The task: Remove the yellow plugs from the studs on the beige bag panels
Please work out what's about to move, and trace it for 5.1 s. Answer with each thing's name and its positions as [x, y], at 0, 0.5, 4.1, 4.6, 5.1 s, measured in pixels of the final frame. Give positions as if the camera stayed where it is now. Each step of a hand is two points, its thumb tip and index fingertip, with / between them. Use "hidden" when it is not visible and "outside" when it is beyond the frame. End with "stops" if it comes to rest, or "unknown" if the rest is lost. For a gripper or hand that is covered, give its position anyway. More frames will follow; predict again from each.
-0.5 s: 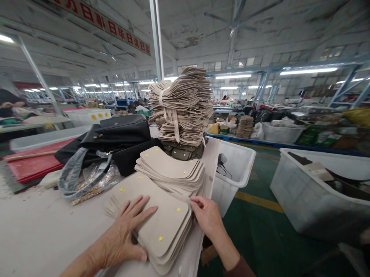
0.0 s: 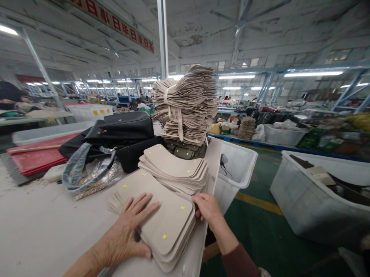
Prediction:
left hand: [149, 256]/[157, 204] [154, 248]/[160, 203] unknown

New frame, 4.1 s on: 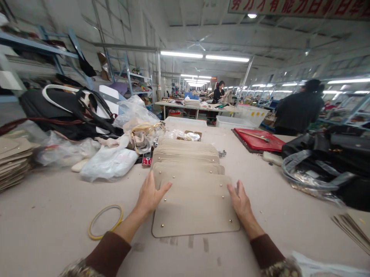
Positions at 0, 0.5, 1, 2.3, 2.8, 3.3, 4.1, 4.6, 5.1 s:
fanned stack of beige bag panels: [190, 171] [188, 173] [184, 173] [190, 188] [187, 184] [188, 183] [186, 176] [187, 176] [188, 180]
beige studded bag panel: [195, 204] [188, 210] [179, 199] [184, 220] stops
left hand: [169, 180]/[155, 169] [169, 188]/[155, 176] [165, 192]/[155, 178] [167, 191]/[155, 177] [157, 181]/[144, 173] [158, 180]/[150, 173] [158, 165]/[152, 161] [162, 166]/[162, 163] [160, 167]/[157, 162]
right hand: [230, 184]/[238, 180] [213, 175]/[221, 163] [179, 148]/[183, 143] [228, 173]/[231, 171] [224, 167]/[224, 164] [218, 166]/[218, 164] unknown

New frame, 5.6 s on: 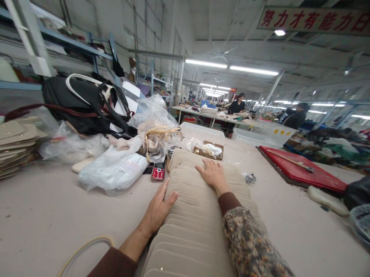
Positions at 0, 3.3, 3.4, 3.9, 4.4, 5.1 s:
fanned stack of beige bag panels: [199, 202] outside stops

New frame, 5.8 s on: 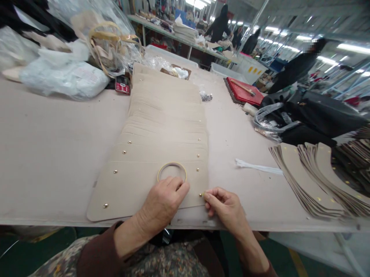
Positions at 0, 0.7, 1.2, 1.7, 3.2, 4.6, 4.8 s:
right hand: [204, 193]/[204, 199] [205, 192]/[207, 192] [202, 194]/[198, 197] [205, 192]/[203, 192] [199, 169]/[198, 173] [202, 173]/[198, 174] [199, 169]/[196, 171]

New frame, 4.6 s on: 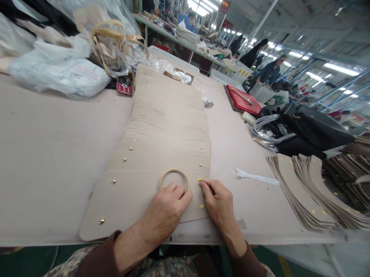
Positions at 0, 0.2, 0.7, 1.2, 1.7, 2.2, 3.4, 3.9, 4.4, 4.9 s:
yellow tape roll: [174, 185] [174, 184] [170, 190] [176, 200] [176, 205] [195, 205] [178, 186] [179, 186] [178, 176] [178, 166]
beige studded bag panel: [151, 200] [151, 200] [151, 202] [155, 205] [155, 205] [155, 205] [157, 218] [157, 217] [156, 211] [156, 211]
left hand: [186, 199]/[186, 203] [185, 199]/[185, 202] [179, 206]/[181, 208] [189, 214]/[195, 191] [188, 218]/[193, 212] [206, 216]/[208, 221] [188, 201]/[187, 204] [189, 199]/[188, 204] unknown
right hand: [205, 184]/[200, 185] [202, 180]/[198, 182] [204, 195]/[201, 201] [199, 209]/[193, 200] [200, 219]/[192, 222] [215, 194]/[212, 198] [205, 206]/[204, 212] [208, 211]/[205, 214] [198, 206]/[197, 203] [207, 191]/[204, 197]

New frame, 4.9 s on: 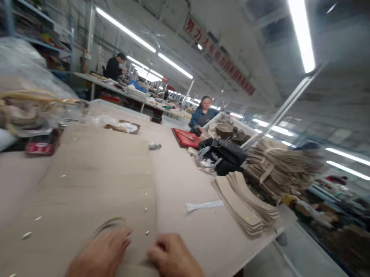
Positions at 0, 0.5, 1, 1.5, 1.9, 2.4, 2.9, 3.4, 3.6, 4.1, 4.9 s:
yellow tape roll: [110, 232] [112, 251] [109, 259] [114, 257] [114, 251] [114, 250] [117, 251] [117, 245] [115, 254] [111, 262] [114, 241]
beige studded bag panel: [72, 258] [72, 258] [72, 258] [72, 258] [72, 258] [72, 258] [72, 258] [72, 258] [72, 258] [72, 258] outside
left hand: [129, 246]/[135, 236] [123, 263]/[134, 230] [121, 273]/[125, 276] [133, 268]/outside [128, 267]/[129, 270] [128, 271]/[128, 272] [128, 267]/[129, 272] [127, 259]/[138, 247] [128, 266]/[139, 238] [127, 267]/[130, 273] [127, 253]/[128, 257]
right hand: [155, 249]/[153, 260] [139, 254]/[132, 247] [138, 263]/outside [144, 246]/[145, 255] [151, 233]/[152, 240] [152, 233]/[153, 230] [150, 233]/[147, 239] [152, 254]/[148, 260] [146, 252]/[139, 248] [142, 260]/[132, 268] [151, 231]/[152, 237]

